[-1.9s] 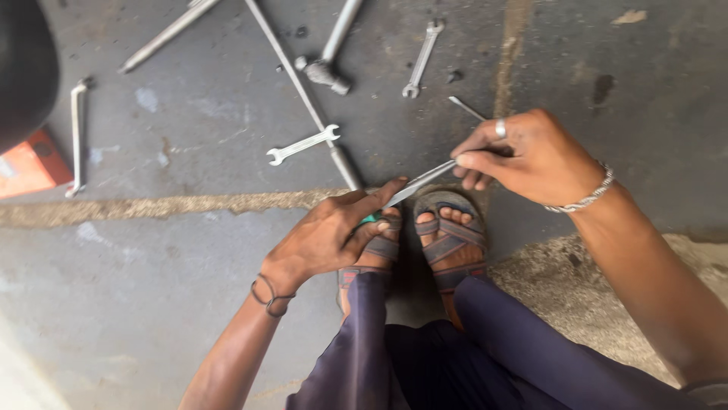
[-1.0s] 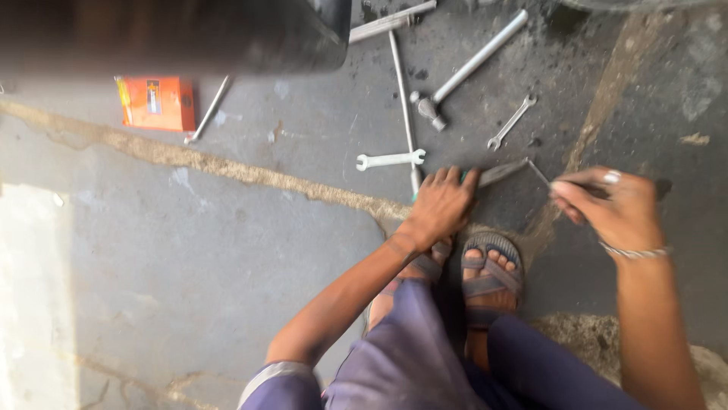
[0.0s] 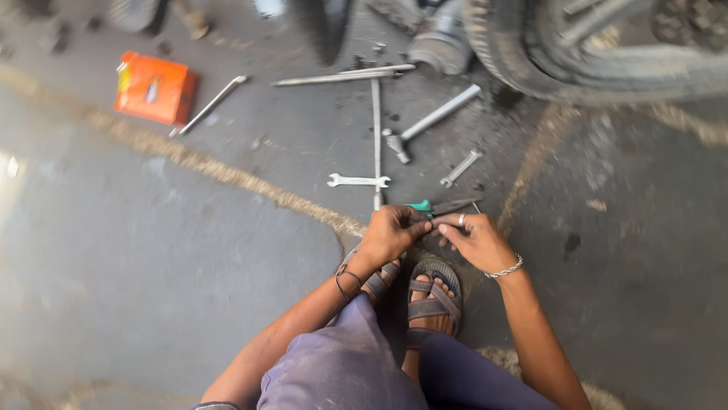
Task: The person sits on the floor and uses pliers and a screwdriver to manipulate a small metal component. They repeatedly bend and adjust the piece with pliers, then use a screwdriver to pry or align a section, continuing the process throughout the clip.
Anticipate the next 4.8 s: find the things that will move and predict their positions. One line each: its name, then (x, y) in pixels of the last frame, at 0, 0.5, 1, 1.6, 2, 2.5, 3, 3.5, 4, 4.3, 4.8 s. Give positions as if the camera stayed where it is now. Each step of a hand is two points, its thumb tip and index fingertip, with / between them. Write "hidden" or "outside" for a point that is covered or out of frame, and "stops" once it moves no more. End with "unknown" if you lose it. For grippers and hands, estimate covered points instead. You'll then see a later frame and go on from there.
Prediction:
green-handled needle-nose pliers: (436, 208) (409, 226) (375, 247) (389, 220) (400, 235) (403, 239) (398, 241) (385, 240) (373, 236) stops
small metal clip: (433, 224) hidden hidden (342, 197) (343, 209) (333, 204) (326, 204) (335, 202) stops
left hand: (428, 225)/(426, 226) (373, 250)/(379, 247) (373, 249)/(379, 245) (334, 202)/(336, 193) (334, 215)/(344, 202) (330, 212)/(325, 201) (322, 214)/(322, 201) (322, 213)/(335, 206) (317, 207)/(333, 209) (315, 205)/(330, 211) (318, 213)/(335, 212)
right hand: (441, 227)/(433, 221) (419, 242)/(406, 204) (405, 266)/(410, 227) (401, 242)/(398, 241) (421, 259)/(408, 240) (430, 273)/(418, 257) (432, 277)/(422, 257) (428, 277)/(416, 268) (425, 275)/(414, 268) (425, 275)/(414, 268) (428, 277)/(420, 271)

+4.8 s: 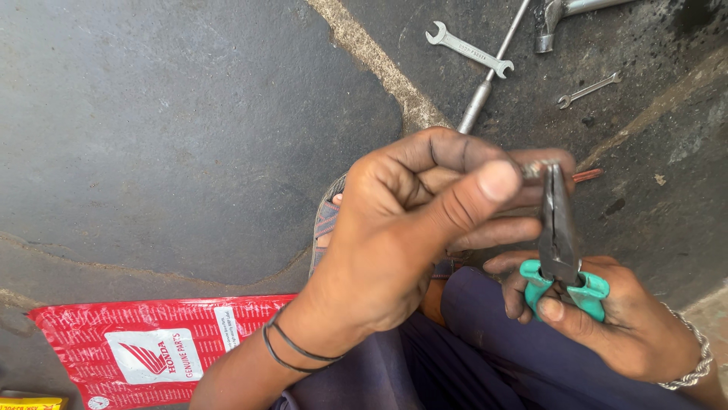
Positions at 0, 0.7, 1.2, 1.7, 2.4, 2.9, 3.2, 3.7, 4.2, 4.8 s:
green-handled needle-nose pliers: (561, 264) (558, 275) (553, 267) (547, 270) (412, 132) (401, 124) (401, 124) (397, 115) (384, 114) (512, 198)
small metal clip: (535, 169) (551, 198) (536, 182) (532, 188) (476, 168) (500, 169) (490, 159) (480, 154) (473, 148) (464, 132)
small red-handled screwdriver: (579, 177) (579, 177) (579, 177) (579, 177) (579, 177) (565, 179) (561, 178) (595, 186) stops
left hand: (489, 174)/(506, 177) (506, 211)/(516, 195) (510, 209)/(500, 191) (511, 201)/(502, 182) (475, 164)/(480, 147) (492, 165)/(499, 152) (476, 158)/(481, 144) (465, 167)/(465, 147) (459, 157)/(458, 136) (450, 143)/(447, 121)
right hand: (540, 305)/(502, 271) (543, 313)/(504, 272) (549, 312)/(505, 278) (539, 315)/(498, 274) (426, 202)/(424, 178) (563, 186)/(573, 169) (538, 178)/(553, 167) (399, 177)/(399, 170) (395, 168)/(388, 157) (479, 221)/(485, 184)

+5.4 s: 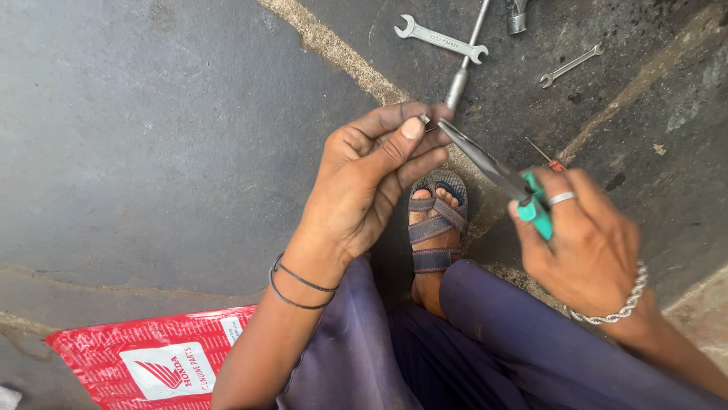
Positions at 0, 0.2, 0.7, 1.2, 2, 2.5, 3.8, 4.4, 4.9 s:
green-handled needle-nose pliers: (519, 189) (532, 183) (534, 184) (533, 187) (528, 168) (520, 175) (528, 203) (533, 216) (536, 227)
small metal clip: (425, 120) (421, 125) (412, 129) (420, 128) (425, 114) (430, 119) (438, 128) (439, 139) (443, 145)
left hand: (410, 126)/(428, 114) (408, 125)/(430, 118) (399, 127)/(422, 123) (410, 123)/(431, 118) (413, 113)/(427, 102) (421, 118)/(435, 107) (419, 123)/(450, 116) (421, 131)/(444, 121) (431, 149)/(450, 132)
right hand: (516, 208)/(528, 177) (546, 204)/(561, 156) (566, 204)/(593, 141) (563, 207)/(583, 156) (546, 185)/(571, 163) (530, 191)/(555, 188) (517, 239)/(521, 227) (529, 261)/(523, 256) (555, 269)/(543, 287)

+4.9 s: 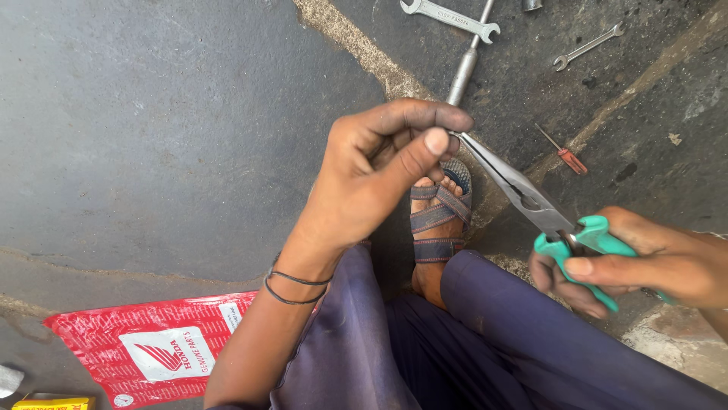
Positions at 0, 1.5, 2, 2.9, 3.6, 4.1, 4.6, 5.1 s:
green-handled needle-nose pliers: (557, 225) (604, 190) (432, 197) (497, 229) (510, 234) (516, 234) (511, 237) (517, 239)
small metal clip: (456, 133) hidden (435, 131) (441, 117) (459, 120) (459, 122) stops
left hand: (443, 138)/(464, 119) (438, 130)/(444, 125) (429, 131)/(433, 115) (425, 121)/(426, 111) (440, 133)/(444, 125) (441, 134)/(445, 116) (440, 139)/(436, 128) (432, 144)/(444, 125)
right hand: (569, 266)/(554, 282) (595, 224)/(580, 191) (446, 222)/(454, 184) (525, 266)/(481, 272) (547, 265)/(488, 286) (545, 266)/(486, 268) (540, 270)/(481, 275) (549, 270)/(492, 285)

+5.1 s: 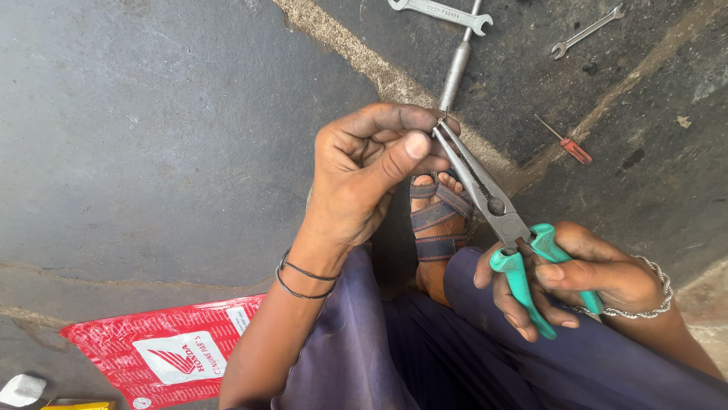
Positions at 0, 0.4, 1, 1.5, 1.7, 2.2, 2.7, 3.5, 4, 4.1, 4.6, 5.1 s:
green-handled needle-nose pliers: (512, 231) (509, 232) (513, 237) (512, 237) (511, 237) (517, 233) (508, 240) (509, 224) (518, 220) (519, 222) (507, 247) (520, 213)
small metal clip: (440, 121) (438, 126) (445, 130) (443, 130) (443, 131) (444, 128) (448, 128) (421, 149) (421, 164) (423, 157) (424, 165) (401, 145)
left hand: (417, 141)/(430, 121) (423, 140)/(424, 128) (426, 139)/(430, 128) (430, 138)/(429, 129) (429, 139)/(429, 130) (428, 136)/(429, 128) (427, 133)/(434, 126) (413, 148)/(421, 138) (416, 155)/(422, 153) (420, 152)/(427, 148) (417, 160)/(427, 160) (381, 139)/(403, 133)
right hand: (544, 262)/(489, 278) (545, 267)/(485, 278) (544, 265)/(493, 293) (547, 266)/(493, 292) (550, 265)/(495, 293) (542, 264)/(503, 293) (538, 281)/(488, 298) (525, 258)/(512, 272) (541, 253)/(541, 271) (539, 254)/(536, 277) (536, 277)/(535, 311) (533, 253)/(526, 226)

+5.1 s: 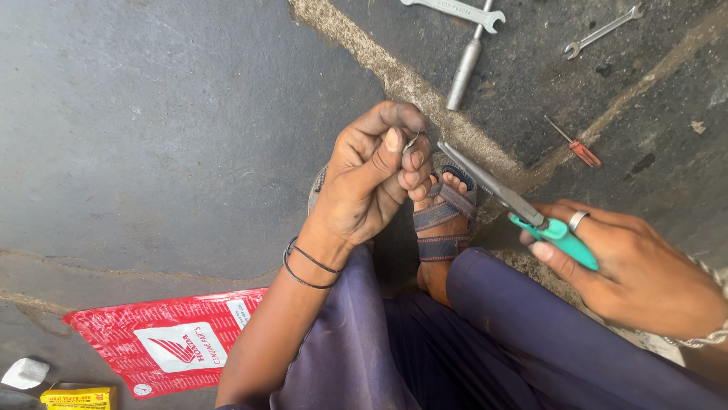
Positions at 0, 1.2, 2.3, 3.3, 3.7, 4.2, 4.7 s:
green-handled needle-nose pliers: (528, 214) (547, 227) (547, 251) (544, 284) (536, 279) (550, 273) (541, 271)
small metal clip: (412, 142) (438, 143) (446, 170) (459, 202) (464, 197) (473, 241) (488, 258)
left hand: (391, 135)/(414, 130) (422, 132)/(417, 145) (431, 169)/(436, 163) (458, 209)/(421, 211) (462, 213)/(445, 209) (449, 222)/(453, 243) (464, 236)/(471, 259)
right hand: (541, 255)/(534, 228) (576, 270)/(536, 259) (582, 294)/(538, 292) (563, 318)/(531, 319) (543, 315)/(520, 315) (538, 291)/(527, 257) (512, 284)/(505, 256)

